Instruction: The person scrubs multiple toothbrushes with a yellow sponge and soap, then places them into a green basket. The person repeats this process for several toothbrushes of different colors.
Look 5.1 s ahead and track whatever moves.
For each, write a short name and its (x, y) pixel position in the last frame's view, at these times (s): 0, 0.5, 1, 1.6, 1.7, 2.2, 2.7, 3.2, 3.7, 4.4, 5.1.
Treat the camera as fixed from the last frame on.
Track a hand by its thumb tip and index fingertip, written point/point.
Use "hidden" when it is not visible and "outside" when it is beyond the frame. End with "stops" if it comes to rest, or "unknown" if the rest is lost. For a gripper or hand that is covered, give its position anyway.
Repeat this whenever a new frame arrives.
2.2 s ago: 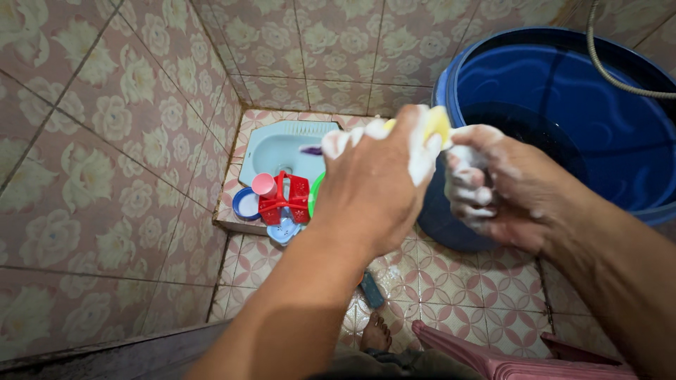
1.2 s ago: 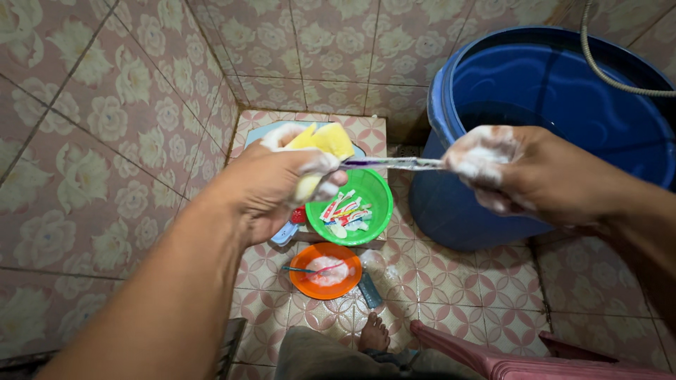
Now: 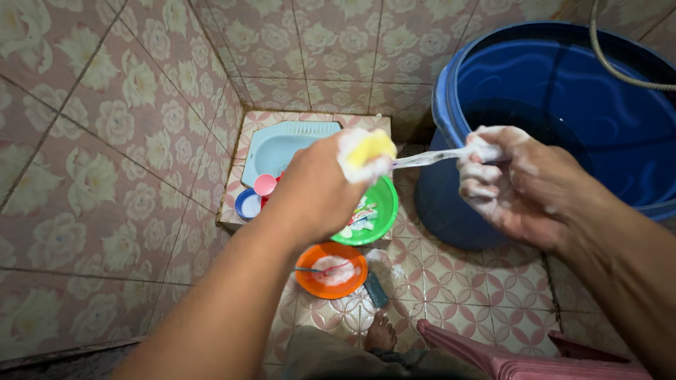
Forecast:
yellow sponge: (370, 152) (394, 151) (402, 113) (396, 125) (404, 128) (417, 139) (414, 127) (394, 160) (373, 162) (342, 176) (299, 87)
purple and white toothbrush: (407, 161) (426, 151) (452, 214) (441, 204) (442, 209) (421, 182) (422, 154) (389, 186) (402, 171) (385, 176) (383, 169)
left hand: (388, 163)/(381, 154) (405, 153)/(399, 154) (417, 128)/(417, 88) (395, 93)/(420, 105) (403, 99)/(434, 114) (437, 124)/(451, 132) (425, 139)/(417, 136) (420, 156)/(424, 170) (388, 186)/(383, 169) (349, 197)/(342, 177) (314, 81)/(317, 85)
right hand: (473, 128)/(479, 146) (437, 131)/(423, 136) (417, 179)/(412, 201) (414, 167)/(411, 191) (416, 167)/(408, 184) (434, 147)/(421, 152) (456, 121)/(441, 137) (459, 122)/(442, 119) (451, 141)/(434, 151) (449, 151)/(436, 158) (430, 180)/(429, 204)

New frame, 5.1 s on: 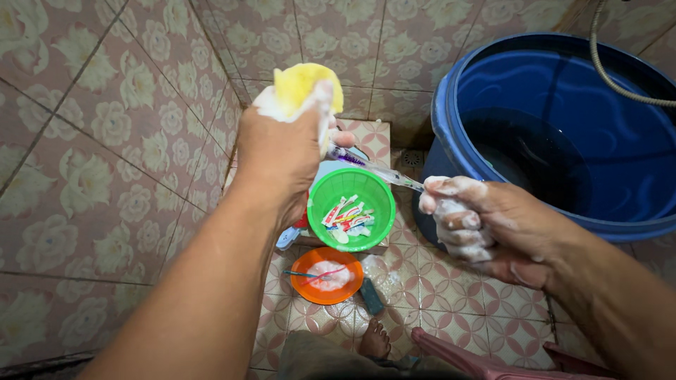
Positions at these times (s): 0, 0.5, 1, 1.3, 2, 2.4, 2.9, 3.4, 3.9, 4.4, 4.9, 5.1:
yellow sponge: (306, 91) (367, 132) (308, 121) (337, 139) (429, 153) (363, 164) (377, 157) (416, 152) (337, 136) (309, 91) (414, 126) (409, 124)
purple and white toothbrush: (388, 174) (393, 155) (384, 154) (388, 156) (376, 164) (397, 181) (405, 172) (413, 168) (411, 161) (399, 153) (407, 140) (404, 149)
left hand: (322, 86)/(324, 89) (386, 132)/(372, 122) (313, 127)/(308, 119) (345, 151)/(342, 134) (427, 174)/(430, 143) (370, 170)/(366, 177) (388, 172)/(387, 168) (427, 179)/(408, 157) (357, 151)/(355, 156) (287, 83)/(318, 103) (407, 151)/(404, 108) (401, 151)/(404, 120)
right hand: (435, 187)/(433, 210) (429, 168)/(419, 175) (454, 178)/(437, 166) (448, 173)/(431, 160) (461, 138)/(450, 159) (458, 144)/(446, 169) (484, 160)/(480, 147) (465, 184)/(459, 151) (481, 154)/(459, 155) (447, 157)/(438, 192) (432, 161)/(426, 202) (436, 165)/(441, 212)

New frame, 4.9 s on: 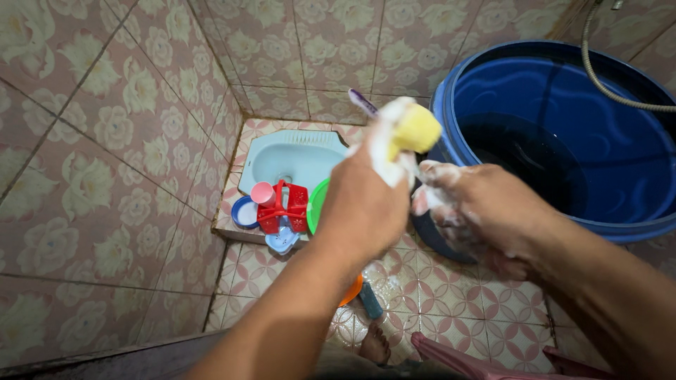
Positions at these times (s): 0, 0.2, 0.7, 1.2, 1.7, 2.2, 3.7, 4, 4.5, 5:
yellow sponge: (411, 131) (406, 129) (362, 107) (401, 131) (432, 167) (367, 163) (358, 167) (397, 152) (435, 119) (425, 125)
purple and white toothbrush: (404, 145) (401, 153) (405, 160) (403, 161) (430, 178) (401, 180) (409, 177) (412, 155) (444, 218) (440, 224)
left hand: (403, 155)/(401, 113) (397, 156)/(401, 125) (367, 126)/(372, 111) (393, 149)/(387, 126) (429, 182)/(417, 161) (370, 187)/(357, 159) (372, 191)/(367, 175) (413, 172)/(406, 163) (433, 136)/(435, 119) (437, 146)/(426, 129)
right hand: (428, 166)/(423, 206) (432, 169)/(438, 216) (444, 175)/(457, 221) (438, 171)/(449, 204) (474, 177)/(501, 203) (469, 158)/(463, 195) (474, 136)/(468, 172) (486, 104)/(452, 140) (464, 120)/(434, 163) (452, 113)/(418, 162)

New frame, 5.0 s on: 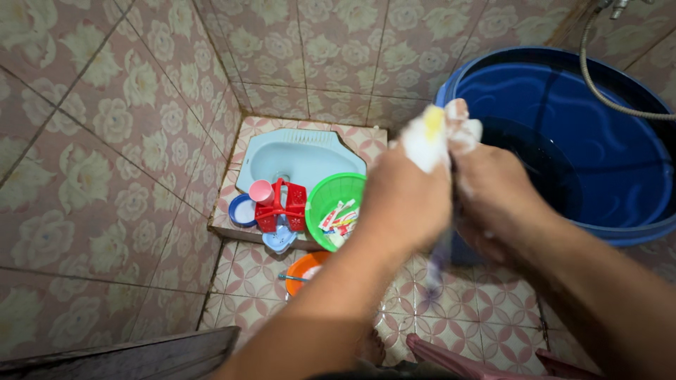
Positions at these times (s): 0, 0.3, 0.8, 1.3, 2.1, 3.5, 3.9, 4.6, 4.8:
yellow sponge: (432, 126) (459, 150) (430, 149) (404, 151) (378, 145) (396, 139) (365, 136) (360, 127) (411, 149)
purple and white toothbrush: (443, 224) (468, 184) (430, 157) (392, 166) (405, 150) (396, 122) (394, 155) (385, 152) (388, 167)
left hand: (443, 147)/(432, 129) (461, 174)/(453, 143) (419, 175)/(423, 138) (402, 175)/(396, 144) (392, 180)/(385, 162) (395, 153)/(389, 142) (354, 128)/(354, 135) (354, 151)/(349, 119) (409, 162)/(395, 152)
right hand: (459, 114)/(422, 162) (491, 107)/(443, 146) (465, 129)/(454, 142) (458, 123)/(430, 145) (449, 147)/(431, 142) (445, 147)/(435, 157) (437, 169)/(434, 153) (436, 166)/(436, 159) (423, 175)/(426, 165)

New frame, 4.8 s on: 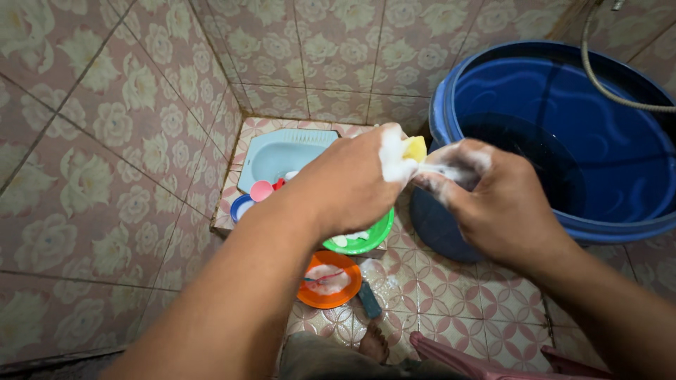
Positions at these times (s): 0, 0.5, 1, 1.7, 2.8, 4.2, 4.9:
yellow sponge: (412, 151) (439, 154) (392, 166) (367, 151) (409, 146) (417, 161) (405, 165)
purple and white toothbrush: (389, 169) (375, 182) (411, 181) (397, 170) (388, 227) (421, 182) (413, 179)
left hand: (409, 165)/(396, 154) (411, 190)/(429, 155) (402, 193)/(395, 190) (381, 175)/(374, 163) (404, 171)/(418, 149) (385, 192)/(403, 158) (391, 201)/(394, 161)
right hand: (424, 178)/(427, 166) (453, 157)/(457, 193) (466, 140)/(459, 160) (468, 141)/(462, 165) (398, 196)/(395, 200) (450, 156)/(437, 167) (470, 143)/(459, 163)

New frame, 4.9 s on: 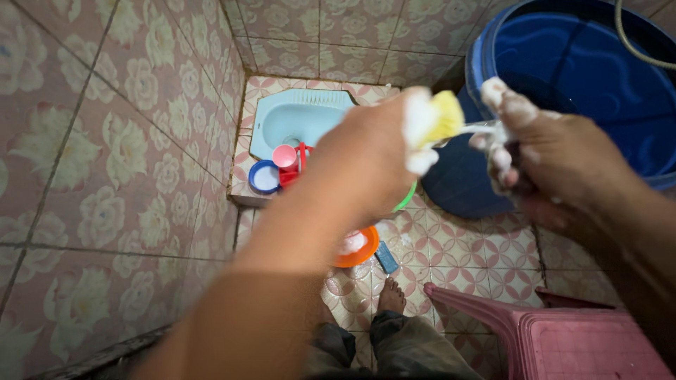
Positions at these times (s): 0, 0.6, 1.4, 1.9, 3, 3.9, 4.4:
yellow sponge: (440, 118) (441, 118) (432, 141) (401, 123) (412, 128) (364, 136) (353, 171)
purple and white toothbrush: (438, 134) (406, 134) (435, 159) (419, 141) (431, 136) (412, 136) (389, 188)
left hand: (426, 158)/(427, 114) (403, 132)/(431, 104) (459, 174)/(447, 161) (408, 159)/(404, 128) (430, 145)/(425, 150) (386, 157)/(383, 152) (360, 197)/(353, 173)
right hand: (504, 91)/(488, 114) (481, 133)/(503, 164) (477, 114)/(470, 143) (495, 108)/(484, 120) (474, 115)/(460, 94) (492, 111)/(491, 112) (476, 172)/(458, 177)

